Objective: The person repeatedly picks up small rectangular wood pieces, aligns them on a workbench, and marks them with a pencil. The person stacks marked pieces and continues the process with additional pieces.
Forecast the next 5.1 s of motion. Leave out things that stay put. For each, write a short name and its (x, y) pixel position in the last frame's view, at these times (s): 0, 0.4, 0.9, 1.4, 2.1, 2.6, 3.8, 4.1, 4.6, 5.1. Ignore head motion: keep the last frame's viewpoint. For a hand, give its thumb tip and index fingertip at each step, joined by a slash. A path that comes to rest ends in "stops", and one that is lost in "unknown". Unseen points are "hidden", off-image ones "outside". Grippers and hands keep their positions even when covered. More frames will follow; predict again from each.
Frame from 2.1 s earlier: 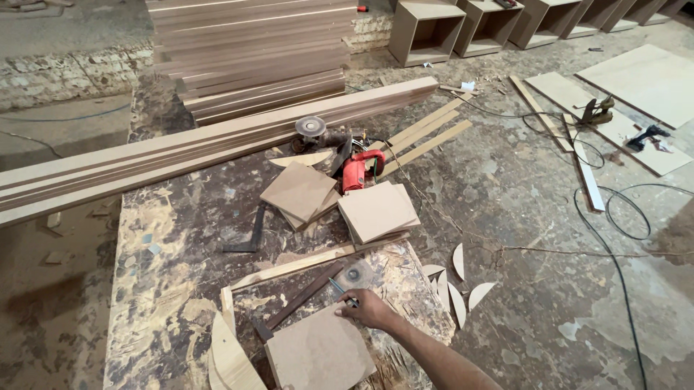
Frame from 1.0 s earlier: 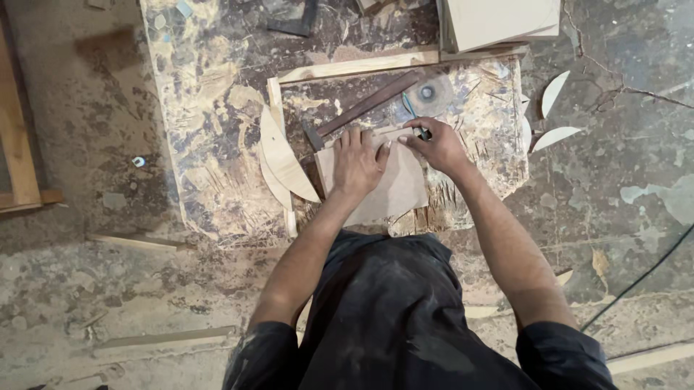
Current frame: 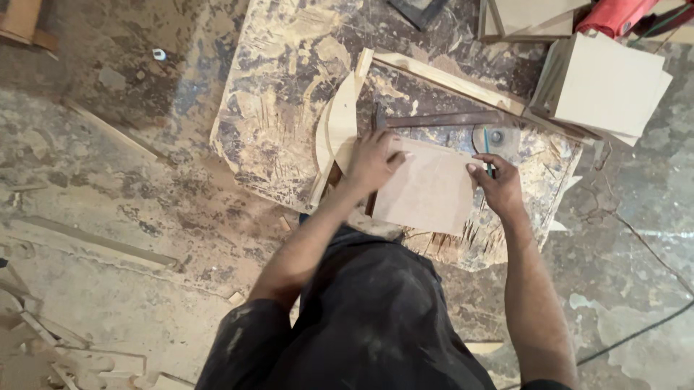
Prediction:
green pencil: (488, 155) (487, 161) (489, 161) (490, 161) (492, 159) (492, 154) (492, 159) (498, 160) (491, 179) (487, 178)
left hand: (410, 155)/(399, 134) (405, 155)/(394, 140) (401, 154)/(390, 137) (400, 152)/(393, 141) (406, 153)/(393, 140) (408, 153)/(394, 141) (410, 156)/(391, 140) (408, 154)/(388, 143) (392, 166)/(383, 153) (389, 171)/(382, 160)
right hand: (470, 166)/(474, 157) (469, 166)/(473, 158) (469, 171)/(476, 161) (472, 170)/(479, 159) (472, 168)/(476, 164) (472, 167)/(476, 162) (473, 166)/(476, 161) (471, 168)/(477, 162) (471, 184)/(475, 181) (469, 182)/(473, 181)

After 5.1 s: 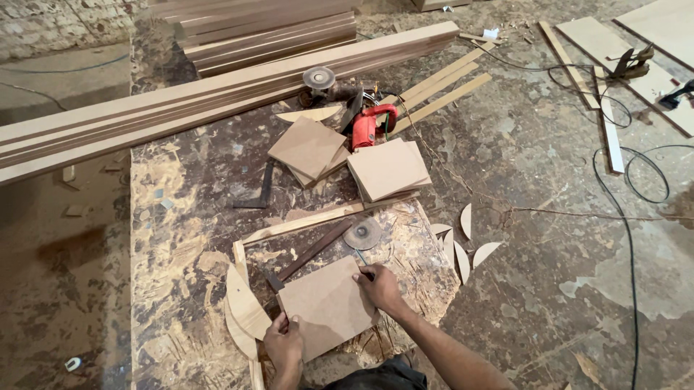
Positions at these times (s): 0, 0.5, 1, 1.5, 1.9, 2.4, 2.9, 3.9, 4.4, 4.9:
green pencil: (364, 264) (363, 262) (363, 261) (363, 263) (363, 263) (369, 268) (398, 276) (393, 312) (387, 325) (395, 294)
left hand: (295, 312)/(287, 309) (296, 313)/(285, 311) (296, 316)/(287, 314) (295, 312)/(284, 310) (297, 317)/(284, 315) (336, 290)/(319, 272) (340, 277)/(322, 265) stops
right hand: (354, 276)/(360, 273) (355, 275)/(358, 273) (354, 275)/(359, 277) (352, 275)/(358, 273) (351, 274)/(357, 275) (356, 274)/(361, 276) (385, 280)/(386, 271) (393, 307)/(388, 314) (384, 323)/(380, 324) (391, 289)/(389, 298)

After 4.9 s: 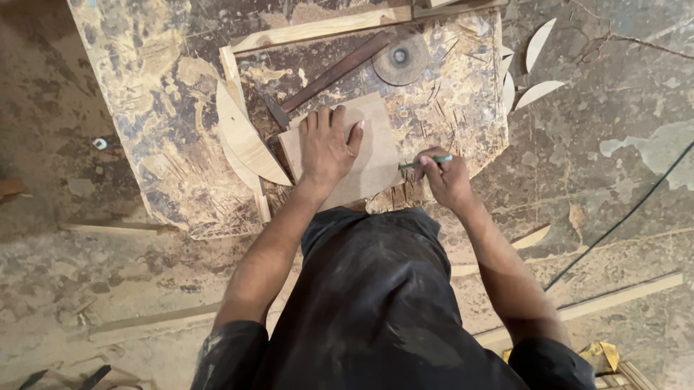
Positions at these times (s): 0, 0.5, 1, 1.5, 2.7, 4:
green pencil: (425, 163) (421, 173) (410, 194) (411, 171) (448, 48) (371, 103)
MDF template with rounded corner: (345, 152) (344, 154) (347, 153) (342, 156) (346, 160) (334, 160)
rectangular MDF piece: (364, 96) (364, 96) (364, 96) (391, 179) outside outside
left hand: (360, 126)/(341, 108) (360, 126)/(341, 107) (361, 126)/(340, 106) (351, 131)/(326, 111) (328, 125)/(302, 107) (293, 160)/(282, 152)
right hand: (422, 156)/(416, 164) (419, 173)/(414, 172) (406, 190)/(397, 192) (403, 165)/(403, 157) (426, 45)/(433, 22) (358, 137)/(360, 107)

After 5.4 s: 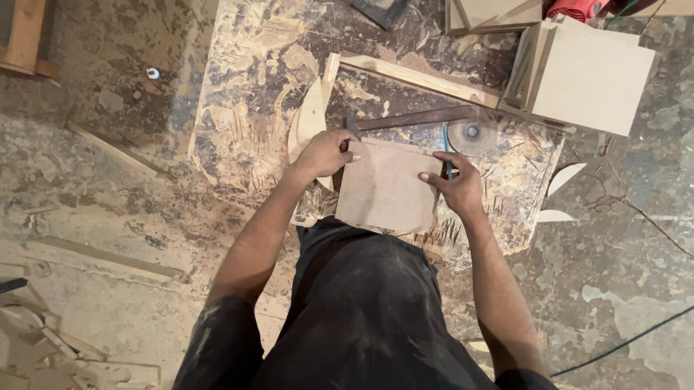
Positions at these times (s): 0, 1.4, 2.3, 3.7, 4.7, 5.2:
green pencil: (447, 154) (445, 150) (448, 152) (483, 216) (455, 218) (440, 243)
left hand: (360, 158)/(355, 141) (348, 172)/(344, 169) (343, 189)/(342, 184) (417, 174)/(409, 146) (417, 173)/(410, 146) (419, 173)/(415, 148)
right hand: (421, 177)/(435, 158) (421, 176)/(435, 156) (420, 177)/(436, 157) (472, 209)/(470, 203) (454, 219)/(450, 216) (438, 246)/(436, 239)

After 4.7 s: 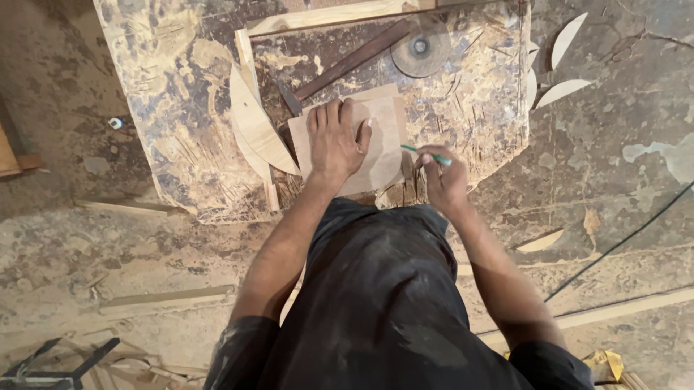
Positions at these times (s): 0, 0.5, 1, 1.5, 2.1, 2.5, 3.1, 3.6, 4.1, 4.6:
green pencil: (426, 154) (418, 188) (404, 199) (431, 159) (427, 170) (433, 129) (400, 162) (470, 125) outside (409, 115)
MDF template with rounded corner: (348, 147) (350, 145) (349, 147) (348, 149) (348, 146) (349, 148) (339, 162) (370, 131) (332, 154) (354, 144)
rectangular MDF piece: (382, 93) (382, 93) (382, 93) (382, 93) (382, 93) (382, 93) (382, 93) (438, 90) outside outside
left hand: (367, 125)/(347, 99) (368, 124)/(353, 98) (367, 124)/(352, 99) (367, 124)/(352, 99) (368, 125)/(353, 100) (365, 131)/(342, 102) (305, 164)/(298, 161) (312, 141)/(304, 130) (290, 152)/(278, 143) (321, 157)/(302, 138)
right hand: (426, 156)/(421, 154) (417, 191)/(412, 185) (402, 202)/(397, 197) (429, 159)/(424, 160) (428, 166)/(421, 170) (429, 132)/(422, 128) (379, 193)/(398, 154) (462, 114)/(449, 108) outside (386, 130)/(401, 99)

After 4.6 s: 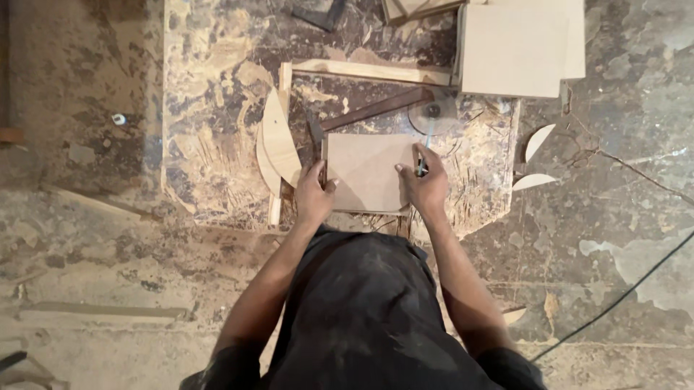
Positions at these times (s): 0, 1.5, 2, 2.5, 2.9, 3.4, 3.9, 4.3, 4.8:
green pencil: (422, 158) (420, 142) (422, 139) (423, 149) stops
left hand: (337, 179)/(323, 159) (334, 143)/(330, 132) (339, 145)/(332, 137) (338, 141)/(329, 133) (337, 140)/(328, 132) (335, 139)/(326, 132) (329, 171)/(323, 163) (329, 191)/(321, 184) (329, 191)/(321, 183)
right hand: (399, 167)/(417, 144) (406, 154)/(413, 140) stops

